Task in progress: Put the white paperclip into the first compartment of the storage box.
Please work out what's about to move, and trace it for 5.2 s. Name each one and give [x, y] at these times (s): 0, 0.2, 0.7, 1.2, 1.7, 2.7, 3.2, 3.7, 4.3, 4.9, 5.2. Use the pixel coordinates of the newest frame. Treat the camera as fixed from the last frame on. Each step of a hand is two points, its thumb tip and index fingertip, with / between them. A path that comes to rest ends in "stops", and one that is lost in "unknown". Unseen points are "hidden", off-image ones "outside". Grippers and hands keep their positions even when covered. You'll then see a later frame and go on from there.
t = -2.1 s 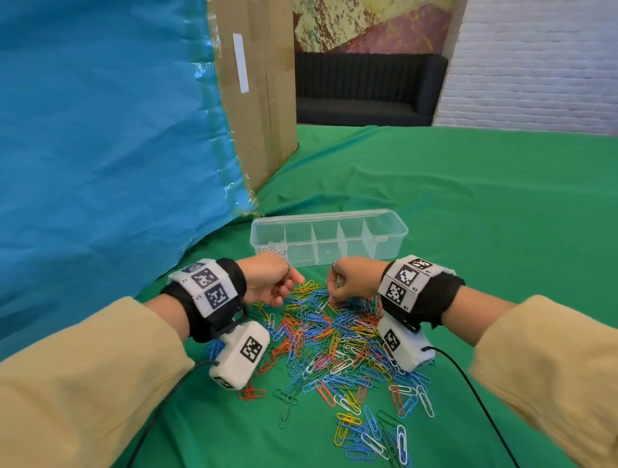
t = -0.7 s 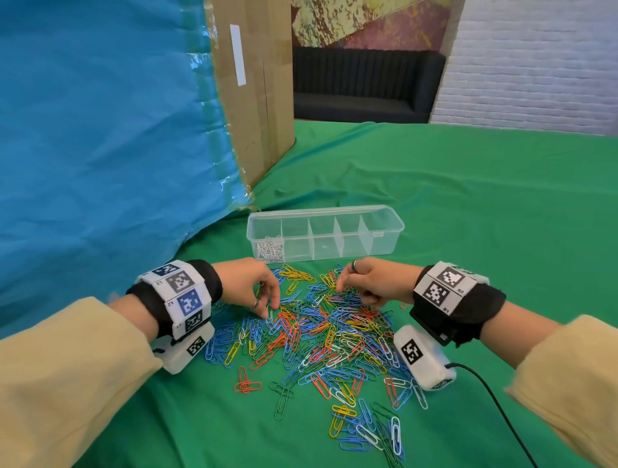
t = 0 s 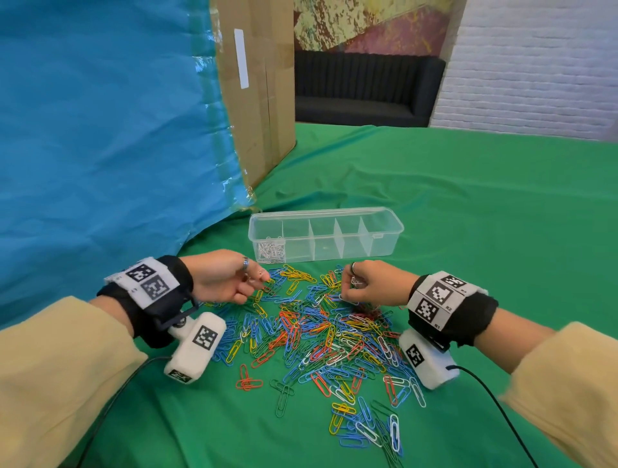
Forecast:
bunch of white paperclips: [249, 281] [244, 287] hidden hidden hidden [243, 213] [247, 219] hidden hidden hidden hidden
bunch of white paperclips: [356, 283] hidden hidden hidden hidden [302, 214] [286, 220] hidden hidden hidden hidden
left hand: [262, 278]/[266, 280] [256, 278]/[254, 281] [247, 309]/[256, 310] [244, 304]/[247, 300] [247, 334]/[245, 329] [249, 214]/[262, 202] [253, 204]/[267, 212] [255, 200]/[268, 206] [298, 318]/[298, 317] [333, 363]/[333, 343] [320, 349]/[321, 345]
right hand: [342, 292]/[345, 293] [342, 284]/[350, 291] [335, 282]/[326, 278] [322, 289]/[300, 276] [318, 287]/[316, 303] [294, 209]/[293, 209] [286, 210]/[282, 209] [271, 195]/[266, 199] [332, 289]/[332, 289] [360, 319]/[359, 317] [362, 315]/[360, 316]

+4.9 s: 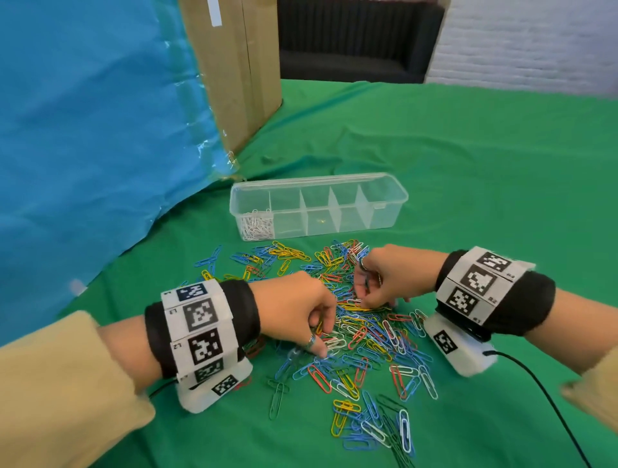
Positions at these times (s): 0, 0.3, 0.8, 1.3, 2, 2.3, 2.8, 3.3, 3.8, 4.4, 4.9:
bunch of white paperclips: [333, 343] [323, 339] [318, 297] [302, 274] hidden hidden hidden [281, 330] [273, 271] hidden hidden
red paperclip: hidden hidden hidden hidden hidden hidden hidden [317, 328] [381, 271] hidden hidden
left hand: [333, 353]/[332, 329] [317, 337]/[319, 332] [314, 310]/[307, 300] [292, 283]/[315, 279] [299, 326]/[295, 325] [286, 301]/[293, 314] [287, 335]/[280, 323] [286, 333]/[281, 324] [291, 278]/[279, 278] [327, 282]/[308, 289] [332, 350]/[317, 342]
right hand: [362, 301]/[359, 298] [364, 297]/[362, 298] [350, 287]/[355, 283] [345, 277]/[342, 283] [329, 306]/[338, 298] [325, 305]/[317, 304] [313, 333]/[317, 320] [321, 325]/[326, 326] [365, 278]/[372, 278] [340, 275]/[356, 292] [335, 391]/[351, 374]

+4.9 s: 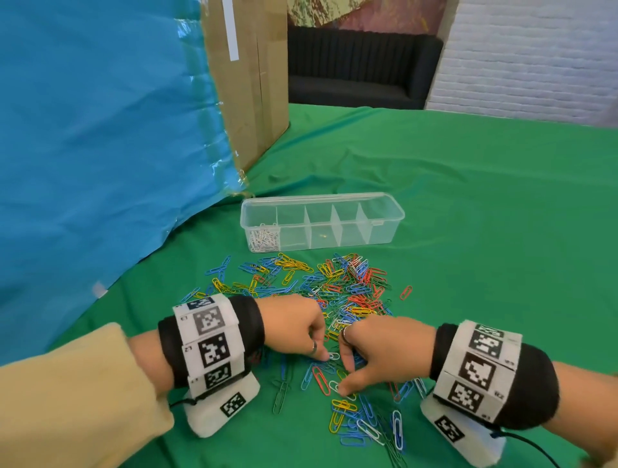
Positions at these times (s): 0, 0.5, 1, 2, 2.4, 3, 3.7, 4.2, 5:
bunch of white paperclips: hidden hidden [371, 306] hidden hidden hidden hidden [363, 258] hidden
left hand: [332, 354]/[318, 347] [332, 357]/[328, 351] [311, 268]/[306, 271] [342, 324]/[336, 316] [330, 320]/[317, 325] [320, 272]/[313, 276] [341, 299]/[339, 309] [297, 279]/[303, 286] [322, 287]/[315, 281]
right hand: [334, 392]/[349, 377] [341, 387]/[344, 367] [354, 296]/[367, 299] [346, 326]/[360, 318] [352, 318]/[367, 312] [345, 287]/[358, 291] [340, 269]/[352, 276] [358, 246]/[375, 264] [343, 288]/[337, 300]

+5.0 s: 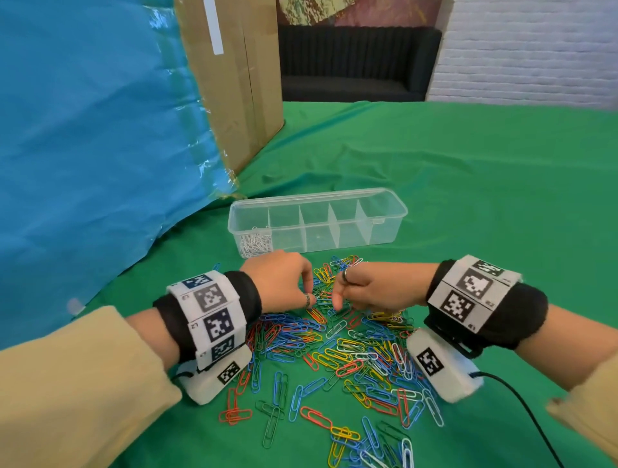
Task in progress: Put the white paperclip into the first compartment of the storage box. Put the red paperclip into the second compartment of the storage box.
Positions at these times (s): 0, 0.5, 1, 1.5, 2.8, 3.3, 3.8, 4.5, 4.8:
bunch of white paperclips: hidden hidden hidden [302, 206] [256, 212] hidden hidden hidden hidden
red paperclip: hidden hidden hidden hidden [255, 219] [245, 212] [261, 224] [281, 240] [281, 240]
left hand: [319, 294]/[312, 287] [309, 286]/[299, 296] [288, 269]/[277, 278] [248, 190]/[238, 197] [244, 218]/[244, 200] [232, 211]/[228, 185] [273, 210]/[268, 179] [232, 267]/[236, 257] [219, 226]/[229, 215]
right hand: [341, 295]/[335, 309] [342, 317]/[348, 315] [329, 267]/[344, 276] [287, 194]/[276, 200] [260, 222]/[248, 205] [245, 198]/[249, 195] [308, 232]/[303, 219] [331, 226]/[317, 229] [338, 223]/[317, 228]

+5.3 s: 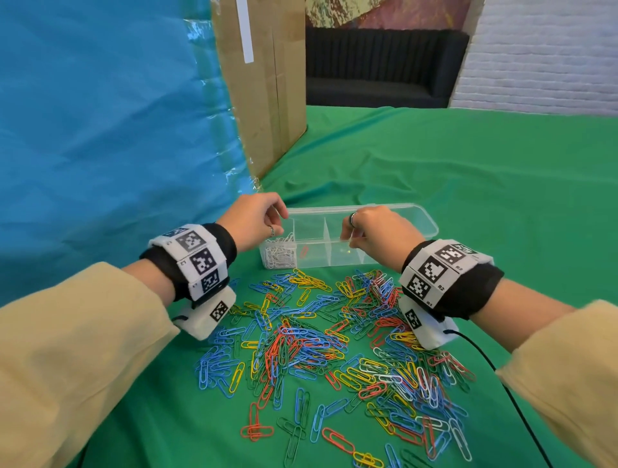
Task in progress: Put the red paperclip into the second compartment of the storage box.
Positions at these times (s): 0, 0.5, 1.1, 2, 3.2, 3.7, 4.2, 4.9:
bunch of white paperclips: hidden hidden [364, 275] [369, 288] [370, 280] [380, 276] [390, 271] [376, 268]
left hand: [279, 231]/[285, 220] [321, 249]/[335, 246] [333, 298]/[350, 284] [358, 269]/[369, 272] [365, 270]/[379, 268] [398, 293]/[395, 289] [385, 276]/[393, 280] [383, 285]/[373, 278]
right hand: [354, 238]/[341, 239] [398, 250]/[389, 258] [403, 288]/[386, 281] [393, 291]/[398, 289] [402, 299]/[407, 299] [426, 267]/[455, 270] [436, 333]/[442, 322] [463, 349]/[467, 334]

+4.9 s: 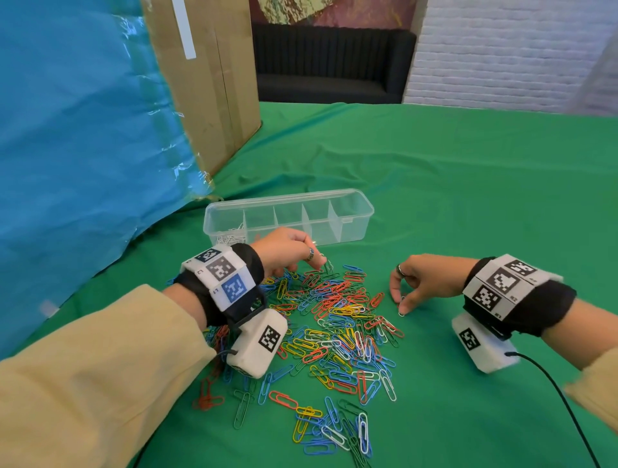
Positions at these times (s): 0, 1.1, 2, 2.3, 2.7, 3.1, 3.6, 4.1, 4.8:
bunch of white paperclips: [316, 248] [276, 246] [249, 288] [250, 287] [252, 283] [251, 284] [250, 284] [249, 285] hidden
bunch of white paperclips: hidden [399, 294] hidden hidden hidden hidden hidden [365, 340] [379, 396]
left hand: [324, 263]/[313, 257] [288, 239]/[287, 243] [262, 280]/[260, 264] [262, 282]/[260, 266] [264, 273]/[260, 265] [264, 274]/[263, 265] [263, 275]/[263, 264] [263, 273]/[263, 265] [277, 257]/[276, 254]
right hand: [394, 313]/[397, 300] [386, 268]/[393, 275] [341, 388]/[353, 387] [320, 362]/[343, 375] [306, 411]/[322, 411] [314, 396]/[321, 381] [322, 409]/[328, 390] [330, 319]/[346, 327] [361, 377]/[361, 394]

